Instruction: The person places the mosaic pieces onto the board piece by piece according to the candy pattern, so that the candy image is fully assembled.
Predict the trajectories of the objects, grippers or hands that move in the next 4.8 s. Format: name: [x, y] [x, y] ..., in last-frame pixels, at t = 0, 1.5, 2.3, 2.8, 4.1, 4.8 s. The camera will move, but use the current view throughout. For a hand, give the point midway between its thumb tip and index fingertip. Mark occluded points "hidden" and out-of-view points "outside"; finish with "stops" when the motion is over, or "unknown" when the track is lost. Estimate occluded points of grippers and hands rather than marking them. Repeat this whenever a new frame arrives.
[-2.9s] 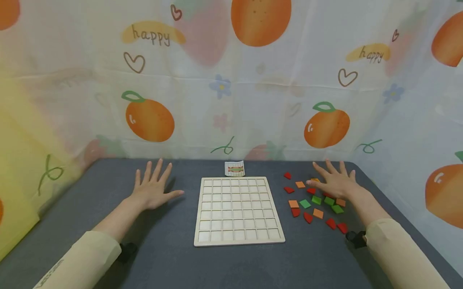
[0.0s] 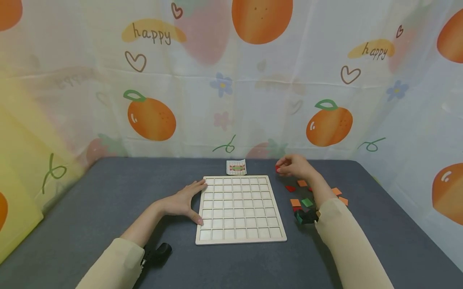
red quarter-circle tile: [279, 169] [267, 196] stops
right hand: [272, 169] [260, 192] [261, 193] [260, 192] [296, 172] [296, 181]

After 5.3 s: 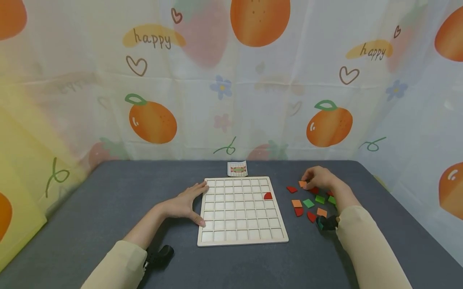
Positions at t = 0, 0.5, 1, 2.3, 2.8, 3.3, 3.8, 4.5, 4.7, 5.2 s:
orange square tile: [303, 185] [304, 183] [297, 179] [270, 201] stops
right hand: [297, 184] [299, 183] [290, 178] [264, 199] [264, 200] [264, 201] [264, 201] [272, 199] [277, 200] [290, 207]

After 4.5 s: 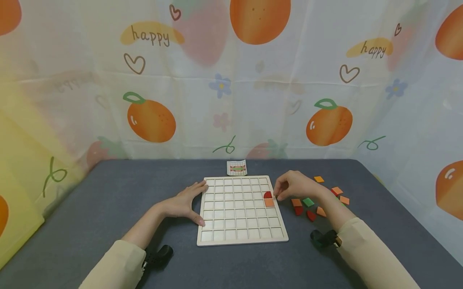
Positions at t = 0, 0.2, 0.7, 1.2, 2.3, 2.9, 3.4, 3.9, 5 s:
red quarter-circle tile: [298, 210] [298, 210] [298, 210] [298, 211] [286, 206] [274, 209] [273, 210] stops
right hand: [271, 198] [277, 199] [290, 206] [293, 210] [280, 206] [268, 208] stops

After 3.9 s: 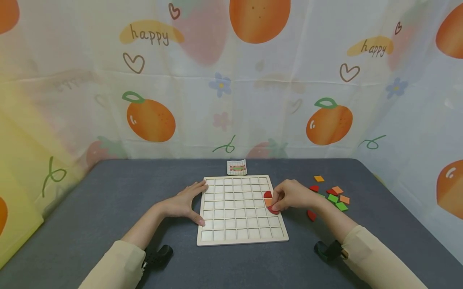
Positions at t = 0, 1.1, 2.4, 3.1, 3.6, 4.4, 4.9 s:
red quarter-circle tile: [314, 189] [314, 189] [314, 189] [314, 189] [313, 188] [301, 180] [280, 188]
right hand: [268, 208] [269, 208] [286, 177] [305, 186] [307, 190] [295, 183] [273, 190]

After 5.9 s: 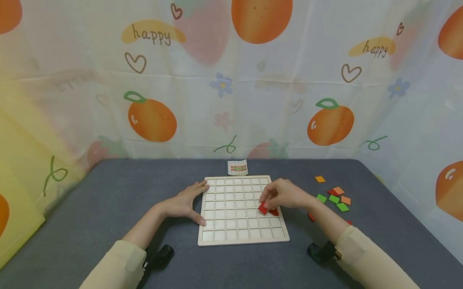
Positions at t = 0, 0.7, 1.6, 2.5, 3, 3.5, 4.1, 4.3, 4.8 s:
right hand: [258, 204] [258, 208] [258, 209] [271, 190] [285, 182] [286, 183] [286, 188] stops

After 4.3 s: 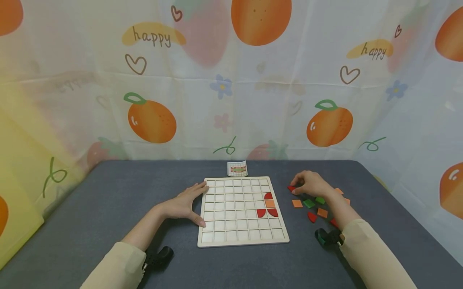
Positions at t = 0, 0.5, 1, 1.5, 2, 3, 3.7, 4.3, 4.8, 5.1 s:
red quarter-circle tile: [292, 188] [292, 187] [281, 185] [265, 190] [258, 194] stops
right hand: [286, 190] [288, 188] [275, 185] [258, 188] [251, 192] [252, 194] [254, 186] [280, 178] [308, 182] [327, 190]

